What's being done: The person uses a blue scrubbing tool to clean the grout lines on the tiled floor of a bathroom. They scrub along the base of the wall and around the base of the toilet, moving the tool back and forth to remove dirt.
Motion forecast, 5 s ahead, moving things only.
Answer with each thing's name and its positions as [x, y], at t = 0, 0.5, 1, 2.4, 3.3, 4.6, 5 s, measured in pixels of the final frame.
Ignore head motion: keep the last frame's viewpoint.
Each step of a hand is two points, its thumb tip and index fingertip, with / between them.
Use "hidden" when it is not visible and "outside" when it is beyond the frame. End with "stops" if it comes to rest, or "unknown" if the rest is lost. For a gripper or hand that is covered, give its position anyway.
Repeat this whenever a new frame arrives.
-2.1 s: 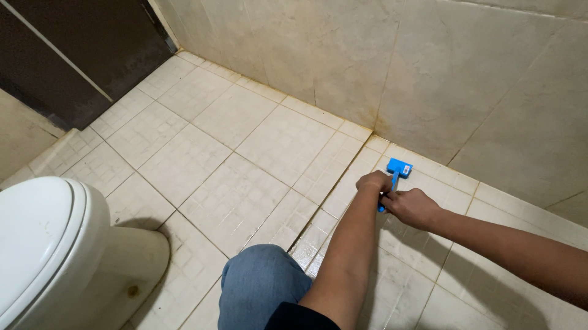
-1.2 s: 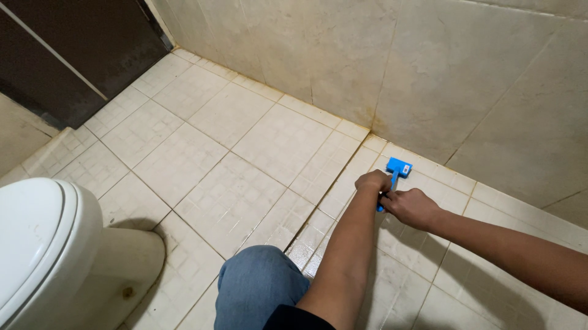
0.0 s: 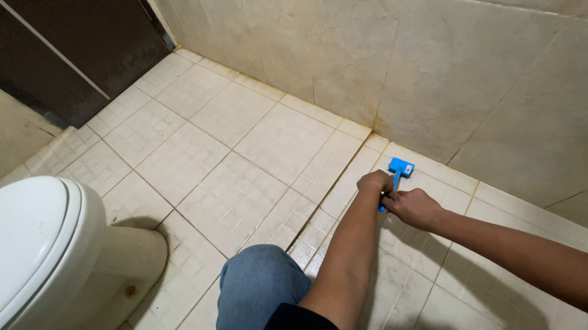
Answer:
blue scrub brush: [399, 171] [399, 172] [400, 172] [406, 173] [412, 181] [420, 181] [428, 180]
left hand: [387, 189]/[385, 186] [391, 185]/[385, 186] [388, 188]/[385, 185] [399, 182]/[390, 186] [406, 187]/[393, 192] [406, 192]/[401, 192] [420, 187]/[409, 192]
right hand: [387, 210]/[391, 205] [389, 211]/[390, 206] [387, 210]/[390, 205] [391, 212]/[397, 206] [393, 215]/[398, 209] [400, 215]/[406, 210] [407, 220]/[412, 207]

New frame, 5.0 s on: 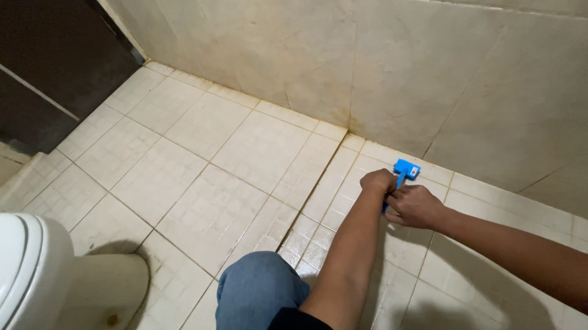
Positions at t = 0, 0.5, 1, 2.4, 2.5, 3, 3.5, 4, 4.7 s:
blue scrub brush: [404, 173] [409, 171] [413, 169] [438, 187] [440, 186] [439, 187] [435, 201] [442, 198] [449, 189]
left hand: [398, 180]/[388, 186] [400, 181]/[392, 185] [404, 186]/[395, 191] [419, 209]/[422, 198] [420, 209]/[423, 197] [420, 210]/[422, 199] [417, 224]/[417, 218] [422, 219]/[421, 215] [435, 213]/[436, 202]
right hand: [386, 214]/[389, 201] [393, 214]/[399, 198] [394, 218]/[401, 205] [415, 249]/[420, 231] [415, 249]/[419, 230] [408, 248]/[415, 233] [405, 260]/[410, 247] [410, 256]/[418, 244] [425, 249]/[429, 233]

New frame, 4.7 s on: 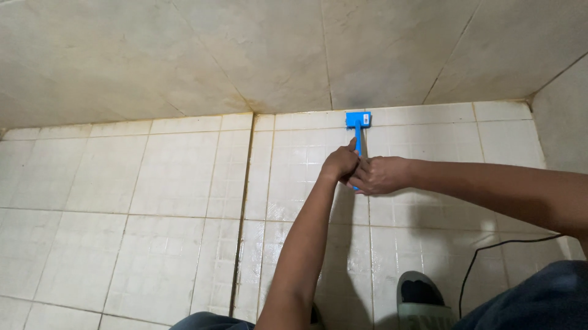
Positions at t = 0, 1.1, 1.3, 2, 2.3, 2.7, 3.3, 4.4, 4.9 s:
blue scrub brush: [357, 125] [363, 141] [358, 139] [360, 132] [361, 139] [363, 142] [369, 128] [353, 124] [307, 126]
left hand: [356, 152]/[355, 140] [365, 171]/[363, 159] [370, 181]/[358, 159] [373, 172]/[360, 151] [379, 186]/[380, 188] [381, 191]/[382, 192] [388, 173]/[387, 173] [357, 176]/[343, 147] [329, 173]/[314, 166]
right hand: [358, 192]/[355, 175] [370, 166]/[354, 146] [366, 163]/[355, 149] [368, 155]/[359, 136] [370, 165]/[361, 148] [373, 169]/[364, 150] [378, 153]/[368, 135] [356, 152]/[347, 136] [314, 151]/[308, 136]

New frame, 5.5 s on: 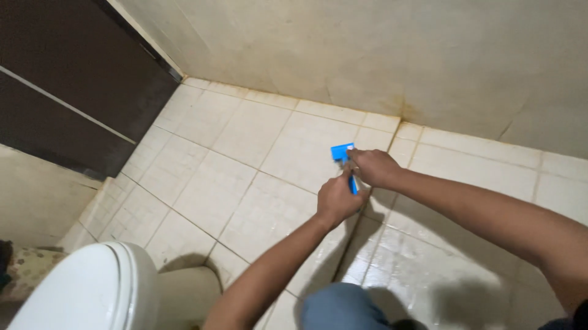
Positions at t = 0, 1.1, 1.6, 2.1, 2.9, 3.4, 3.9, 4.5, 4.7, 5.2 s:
blue scrub brush: [345, 156] [268, 183] [269, 200] [252, 213] [243, 215] [236, 224] [232, 263] [221, 280] [219, 275] [218, 295]
left hand: [364, 193]/[346, 163] [301, 198]/[269, 187] [294, 214]/[277, 216] [289, 211]/[277, 211] [285, 203]/[268, 206] [275, 229]/[241, 232] [265, 267]/[233, 270] [259, 286]/[223, 285] [257, 271]/[229, 270] [250, 270]/[242, 277]
right hand: [354, 163]/[345, 148] [393, 127]/[370, 116] [284, 190]/[270, 190] [283, 213]/[259, 219] [278, 212]/[252, 213] [291, 207]/[274, 206] [274, 248]/[260, 246] [270, 252]/[251, 254] [255, 259]/[236, 260] [229, 268]/[220, 266]

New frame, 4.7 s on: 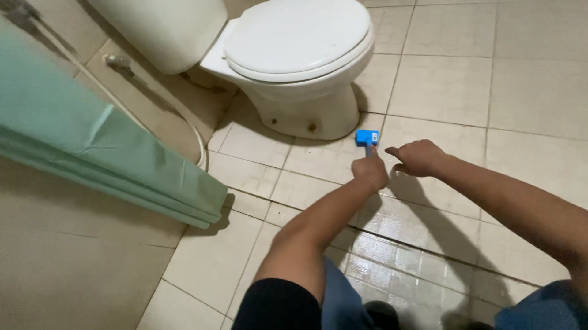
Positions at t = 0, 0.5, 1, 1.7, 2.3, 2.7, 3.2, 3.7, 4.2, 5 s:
blue scrub brush: [368, 141] [350, 147] [284, 155] [269, 160] [275, 166] [259, 162] [242, 173] [239, 185] [240, 198] [256, 179]
left hand: [382, 176]/[374, 149] [381, 169]/[370, 162] [312, 180]/[287, 160] [304, 170]/[274, 160] [304, 158]/[297, 160] [284, 164]/[269, 165] [277, 179]/[261, 180] [268, 197]/[241, 196] [269, 200]/[241, 206] [301, 173]/[266, 179]
right hand: [395, 172]/[387, 153] [378, 149]/[376, 139] [331, 182]/[323, 174] [310, 181]/[309, 175] [302, 162]/[299, 155] [286, 162]/[283, 161] [279, 184]/[262, 172] [258, 193]/[255, 190] [255, 202]/[252, 201] [290, 172]/[271, 176]

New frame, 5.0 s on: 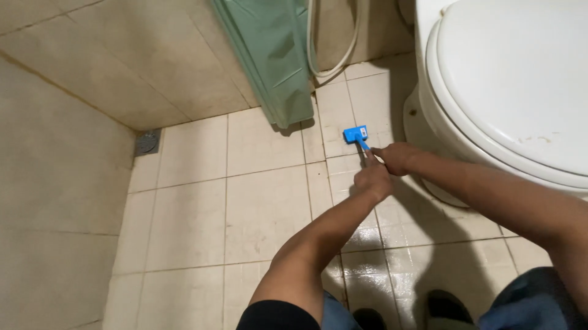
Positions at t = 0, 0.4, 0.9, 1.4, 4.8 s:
blue scrub brush: [358, 138] [359, 133] [349, 127] [351, 124] [365, 113]
left hand: [391, 180]/[365, 148] [385, 178]/[358, 145] [360, 176]/[345, 143] [372, 161]/[352, 133] [390, 134]/[385, 130]
right hand: [386, 167]/[371, 150] [386, 187]/[381, 172] [370, 242]/[370, 237] [375, 237]/[385, 235] unknown

